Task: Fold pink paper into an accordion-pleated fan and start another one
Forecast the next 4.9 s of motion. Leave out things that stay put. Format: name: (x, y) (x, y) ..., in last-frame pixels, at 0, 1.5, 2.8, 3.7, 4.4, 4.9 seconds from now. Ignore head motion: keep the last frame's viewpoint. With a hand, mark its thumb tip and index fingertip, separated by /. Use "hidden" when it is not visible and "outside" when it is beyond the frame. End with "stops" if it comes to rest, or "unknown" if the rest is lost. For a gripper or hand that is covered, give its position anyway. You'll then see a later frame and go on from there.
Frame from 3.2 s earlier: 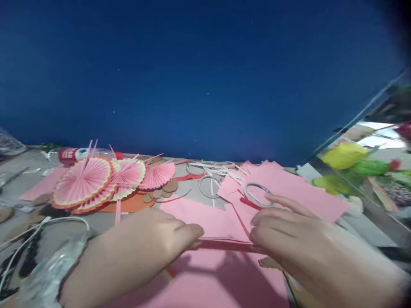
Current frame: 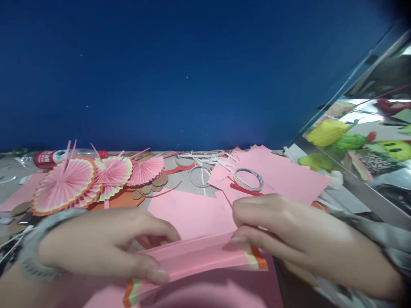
pleated pink paper with orange and yellow edges: (196, 259) (203, 219) (202, 233) (193, 222) (201, 214) (196, 207)
left hand: (171, 277)/(175, 263) (190, 214)/(189, 220) (193, 217)/(192, 234) unknown
right hand: (229, 229)/(258, 245) (204, 211)/(211, 219) (200, 208)/(211, 220) (199, 213)/(199, 211) (222, 193)/(233, 205) (207, 199)/(207, 207)

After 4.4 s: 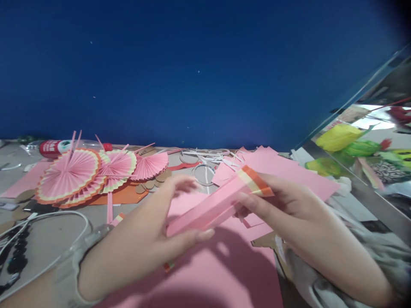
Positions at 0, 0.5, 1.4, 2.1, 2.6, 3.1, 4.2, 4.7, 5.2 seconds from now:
pleated pink paper with orange and yellow edges: (211, 212) (206, 204) (205, 207) (207, 218) (208, 221) (200, 218) (210, 222) (213, 225) (212, 243)
left hand: (203, 230)/(201, 188) (195, 218)/(211, 192) (190, 219)/(205, 202) (202, 227)/(210, 221) (203, 226)/(204, 234) (195, 211)/(197, 221) (200, 227)/(203, 231) (203, 232)/(206, 242) (202, 240)/(209, 250)
right hand: (235, 192)/(245, 205) (218, 197)/(218, 205) (215, 220)/(216, 207) (218, 218)/(214, 209) (216, 222)/(216, 217) (207, 210)/(213, 216) (216, 219)/(214, 223) (215, 221)/(220, 229) (215, 243)/(225, 255)

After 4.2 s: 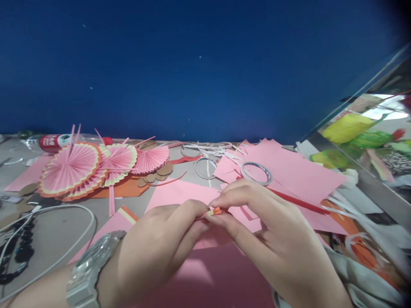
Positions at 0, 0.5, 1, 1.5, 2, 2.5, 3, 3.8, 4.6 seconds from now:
pleated pink paper with orange and yellow edges: (212, 213) (215, 216) (214, 234) (221, 225) (221, 223) (209, 220) (210, 215) (210, 215) (211, 212)
left hand: (202, 218)/(205, 222) (204, 223)/(208, 233) (204, 231)/(211, 240) (212, 232)/(219, 240) (205, 230)/(223, 236) (210, 221)/(217, 234) (205, 219)/(209, 219) (203, 216)/(208, 217) (195, 214)/(205, 211)
right hand: (218, 209)/(217, 214) (217, 212)/(223, 220) (217, 233)/(228, 245) (230, 229)/(236, 247) (223, 216)/(230, 227) (223, 204)/(226, 209) (219, 197)/(223, 206) (212, 209)/(212, 212) (228, 204)/(226, 208)

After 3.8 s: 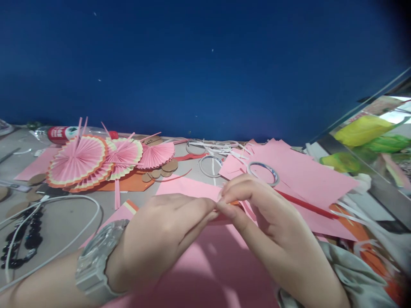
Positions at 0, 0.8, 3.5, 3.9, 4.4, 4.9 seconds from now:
pleated pink paper with orange and yellow edges: (220, 214) (222, 210) (220, 197) (227, 220) (228, 228) (233, 239)
left hand: (212, 214)/(217, 216) (205, 212)/(214, 209) (214, 211)/(209, 196) (199, 213)/(220, 205) (201, 222)/(225, 213) (195, 226)/(229, 217)
right hand: (223, 208)/(223, 210) (241, 203)/(240, 207) unknown

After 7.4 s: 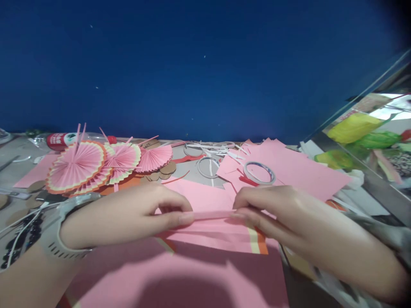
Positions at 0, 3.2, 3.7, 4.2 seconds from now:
pleated pink paper with orange and yellow edges: (212, 227) (218, 239) (230, 232) (224, 234)
left hand: (190, 219)/(178, 235) (204, 233)/(199, 241) (205, 234)/(210, 226) (209, 236)/(210, 230)
right hand: (237, 208)/(250, 222) (255, 243)/(254, 251) unknown

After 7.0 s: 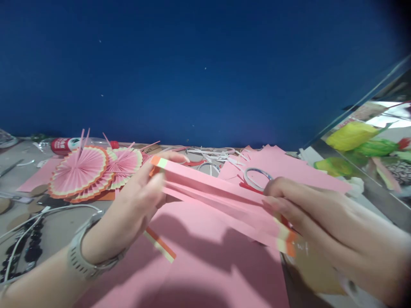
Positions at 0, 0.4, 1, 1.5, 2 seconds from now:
pleated pink paper with orange and yellow edges: (222, 200) (204, 211) (203, 233) (216, 226) (212, 231)
left hand: (170, 163)/(181, 164) (197, 195)/(189, 197) (194, 196)/(198, 208) (197, 195)/(198, 204) (179, 175)/(185, 185)
right hand: (271, 208)/(275, 221) (211, 215)/(222, 223) (212, 215)/(225, 234) (236, 200)/(242, 220) (218, 228)/(237, 237)

